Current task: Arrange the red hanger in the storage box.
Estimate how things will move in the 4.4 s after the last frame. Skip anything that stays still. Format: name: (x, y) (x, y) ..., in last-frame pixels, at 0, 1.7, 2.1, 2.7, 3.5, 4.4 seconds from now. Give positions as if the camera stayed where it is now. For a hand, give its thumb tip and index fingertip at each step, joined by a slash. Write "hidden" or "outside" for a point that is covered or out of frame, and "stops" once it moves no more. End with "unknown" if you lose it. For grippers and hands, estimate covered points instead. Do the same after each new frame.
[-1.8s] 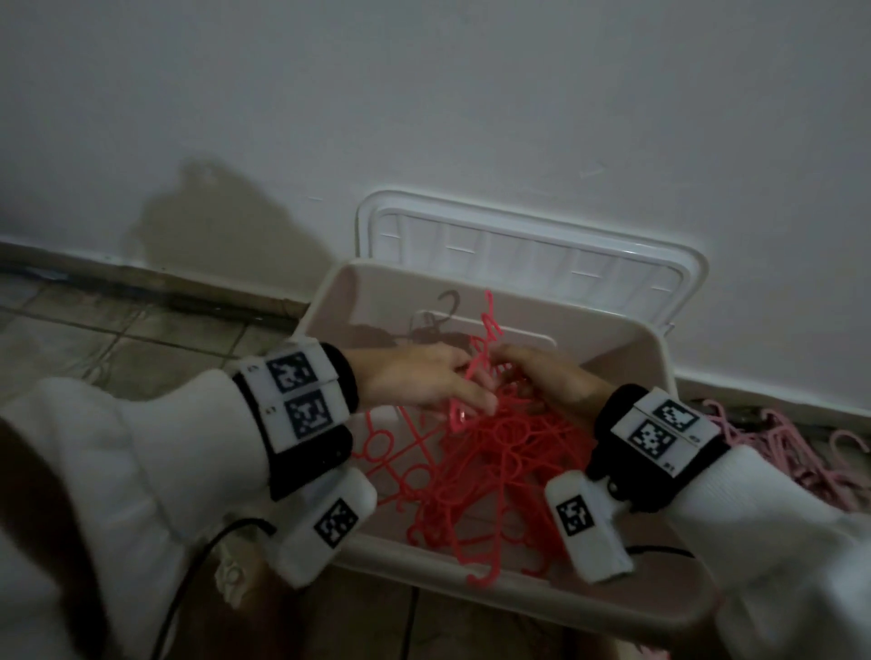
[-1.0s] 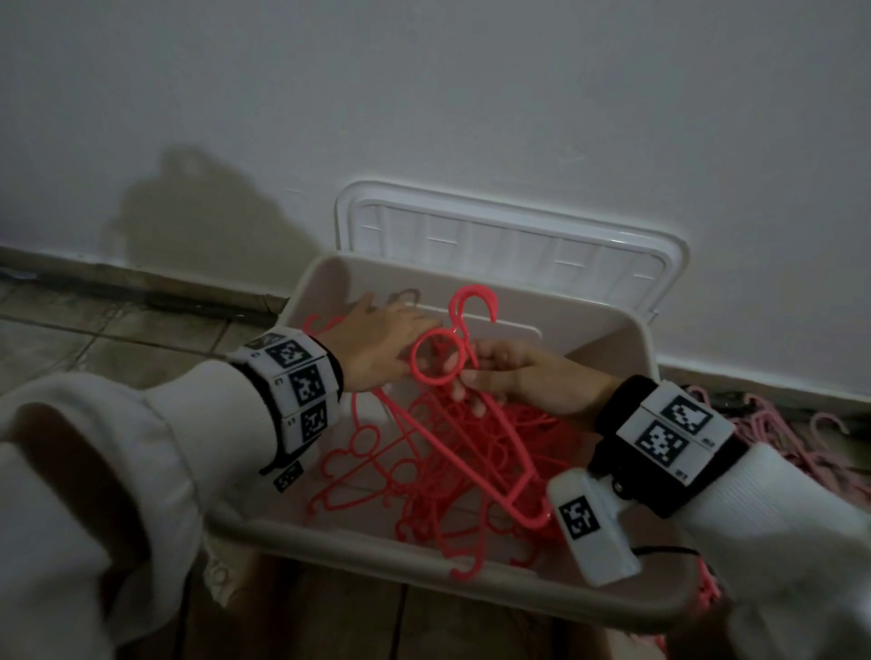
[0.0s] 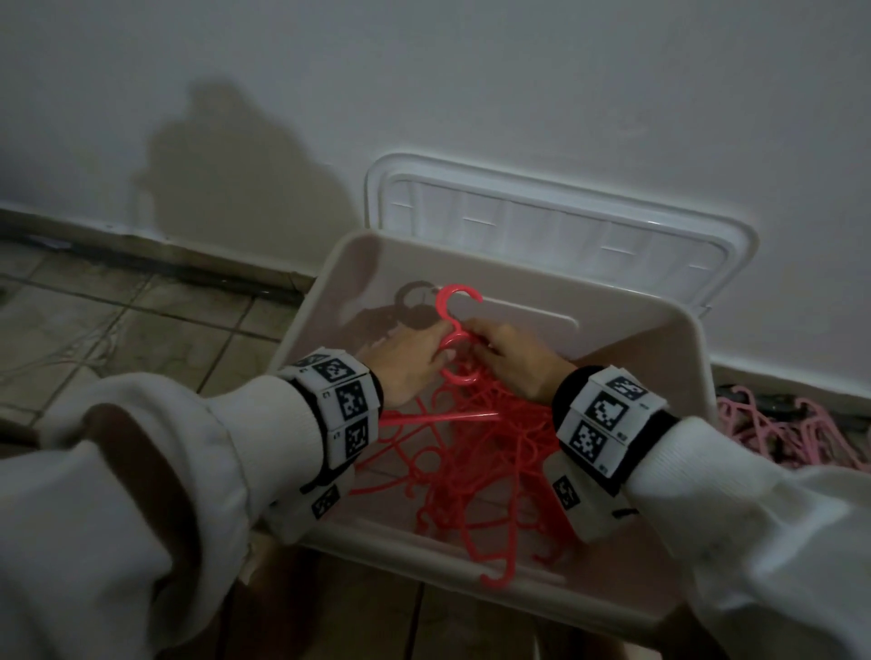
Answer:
bunch of red hangers: (457, 378) (393, 283) (395, 304) (401, 288) (409, 291) (382, 292)
red plastic hanger: hidden (535, 328) (536, 356) (550, 331) (559, 355) (540, 338)
left hand: (453, 347)/(450, 343) (373, 260)/(361, 251) (374, 277)/(366, 261) (377, 269)/(368, 260) (386, 276)/(379, 260) (360, 274)/(352, 271)
right hand: (469, 343)/(444, 326) (550, 324)/(541, 319) (555, 367)/(559, 373) (575, 331)/(570, 346) (577, 328)/(565, 342) (576, 295)/(571, 319)

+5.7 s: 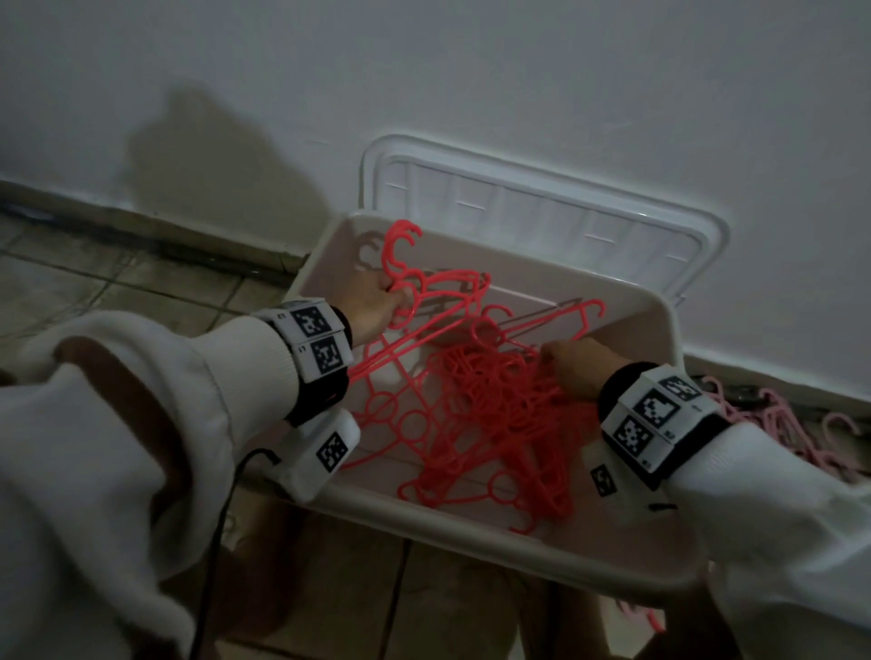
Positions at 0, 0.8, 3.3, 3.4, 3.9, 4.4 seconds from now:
bunch of red hangers: (406, 310) (439, 353) (386, 310) (382, 310) (389, 314) (403, 330)
red plastic hanger: (510, 340) (472, 367) hidden hidden hidden hidden
red plastic hanger: hidden hidden (502, 339) (490, 347) (511, 367) (538, 380)
left hand: (410, 296)/(408, 312) (466, 327)/(457, 351) (382, 293)/(372, 300) (383, 295)/(375, 297) (385, 321)/(384, 312) (410, 319)/(414, 326)
right hand: (549, 366)/(543, 363) (523, 318)/(505, 330) (523, 365)/(540, 313) (526, 363)/(545, 326) (597, 359)/(586, 373) (557, 362)/(555, 401)

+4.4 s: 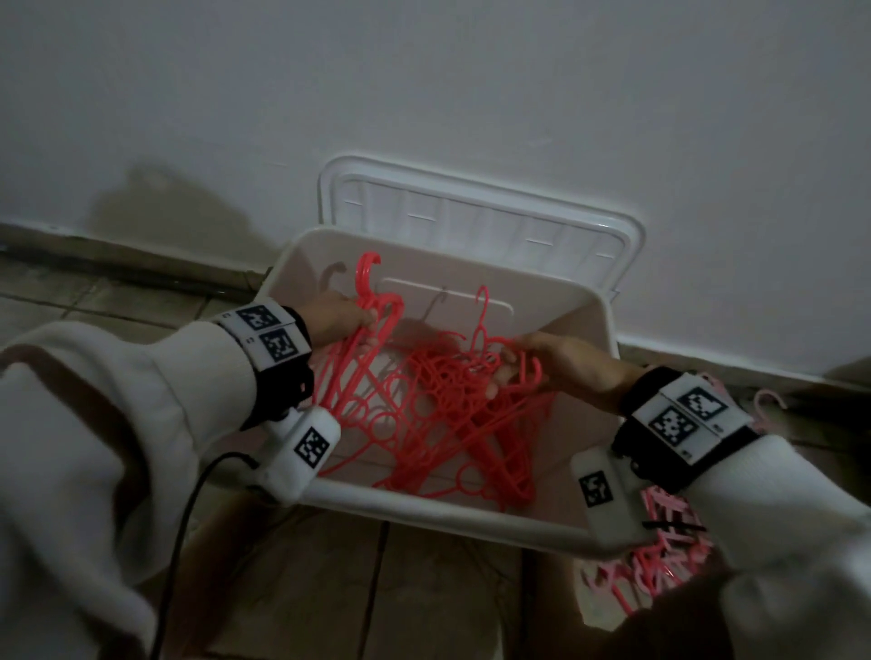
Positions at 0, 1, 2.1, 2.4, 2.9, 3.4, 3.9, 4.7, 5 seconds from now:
bunch of red hangers: (365, 331) (394, 325) (388, 322) (384, 322) (359, 320) (356, 320) (359, 311) (376, 335) (342, 321)
red plastic hanger: hidden (379, 422) (379, 422) (379, 422) (379, 422) (354, 414) (399, 382) (377, 335) hidden
left hand: (371, 321)/(375, 326) (398, 328)/(400, 324) (390, 327)/(389, 328) (388, 322)/(386, 322) (367, 323)/(363, 321) (362, 324)/(361, 326) (368, 311)/(365, 314) (386, 317)/(394, 312) (358, 313)/(354, 320)
right hand: (504, 349)/(501, 381) (485, 373)/(481, 340) (480, 370)/(478, 366) (459, 362)/(455, 356) (414, 412)/(397, 401) (397, 414)/(384, 409) (398, 365)/(388, 362) (406, 312)/(400, 298) (410, 358)/(396, 359)

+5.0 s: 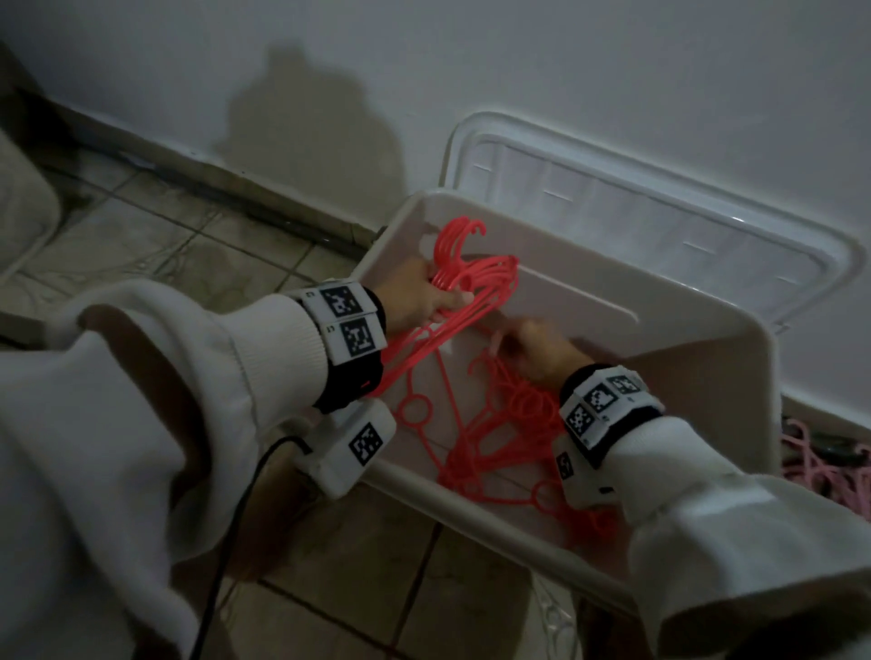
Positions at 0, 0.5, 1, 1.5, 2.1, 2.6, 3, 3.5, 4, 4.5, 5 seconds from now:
bunch of red hangers: (449, 302) (428, 330) (437, 300) (455, 344) (494, 340) (502, 330) (506, 323) (488, 321) (486, 316) (487, 318) (478, 311)
red plastic hanger: (427, 408) (431, 397) (480, 395) (527, 407) (516, 381) hidden hidden hidden hidden hidden hidden
left hand: (467, 296)/(463, 304) (444, 317)/(446, 323) (456, 279)/(448, 297) (472, 331)/(457, 342) (499, 368)/(520, 355) (500, 338)/(510, 314) (505, 335)/(514, 311) (494, 329)/(501, 309) (489, 325)/(493, 310) (490, 325)/(492, 305) (489, 317)/(490, 301)
right hand: (507, 352)/(491, 349) (464, 420)/(447, 413) (493, 378)/(480, 376) (573, 443)/(559, 441) (540, 399)/(526, 393) (572, 372)/(557, 364) (569, 391)/(578, 362) (560, 383)/(569, 378) (605, 374)/(602, 369) (607, 376)/(597, 368) (591, 399)/(572, 393)

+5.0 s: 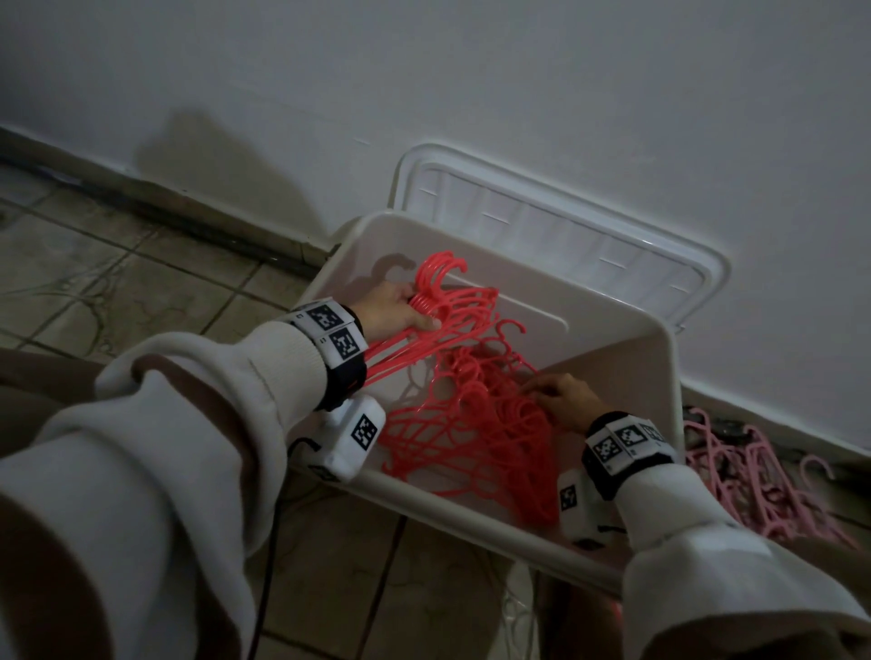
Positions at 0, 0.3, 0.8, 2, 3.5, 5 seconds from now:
bunch of red hangers: (430, 320) (428, 321) (420, 319) (426, 330) (418, 339) (404, 327)
red plastic hanger: (504, 378) (496, 375) (480, 363) (528, 400) (450, 357) hidden
left hand: (440, 324)/(440, 310) (436, 322)/(435, 309) (431, 322)/(431, 306) (443, 324)/(437, 319) (445, 317)/(418, 330) (449, 315)/(404, 305)
right hand: (532, 397)/(516, 393) (502, 381)/(492, 382) (474, 352)/(460, 351) (568, 388)/(572, 409) (479, 384)/(483, 398) (505, 370)/(525, 393)

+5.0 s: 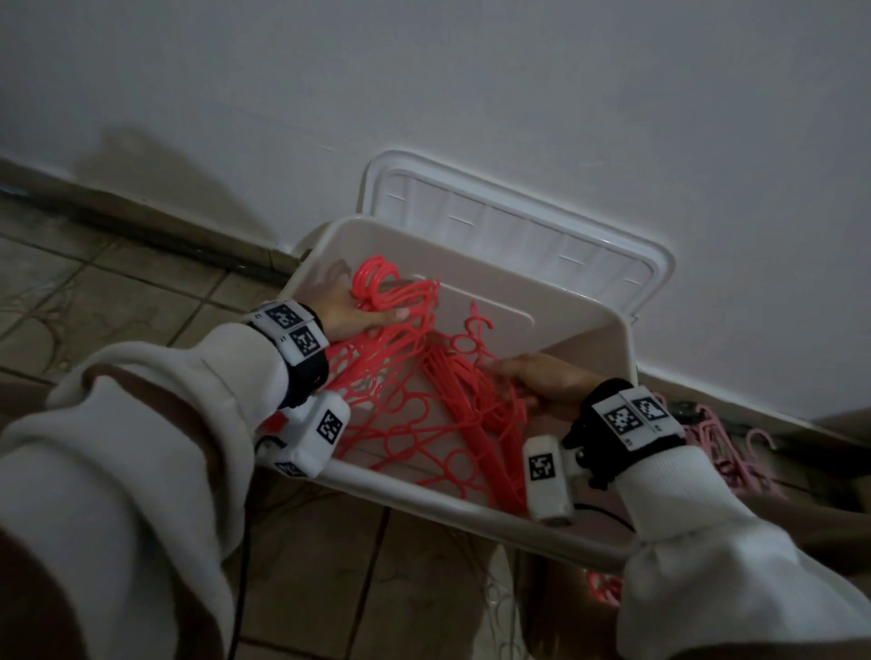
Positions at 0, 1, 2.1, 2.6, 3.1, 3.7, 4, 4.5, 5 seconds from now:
bunch of red hangers: (378, 327) (406, 335) (456, 369) (466, 360) (463, 358) (466, 367) (463, 380) (475, 352) (447, 344)
left hand: (421, 313)/(377, 306) (428, 351)/(426, 337) (471, 389)/(468, 355) (431, 245)/(454, 295) (408, 279)/(417, 274) (393, 271)/(402, 265) (425, 288)/(434, 289) (459, 340)/(470, 339) (443, 363)/(440, 332)
right hand: (477, 363)/(496, 383) (363, 401)/(359, 408) (457, 384)/(456, 352) (475, 340)/(472, 328) (479, 352)/(463, 337) (473, 352)/(471, 351) (479, 354)/(463, 343) (484, 344)/(485, 340) (463, 334)/(464, 333)

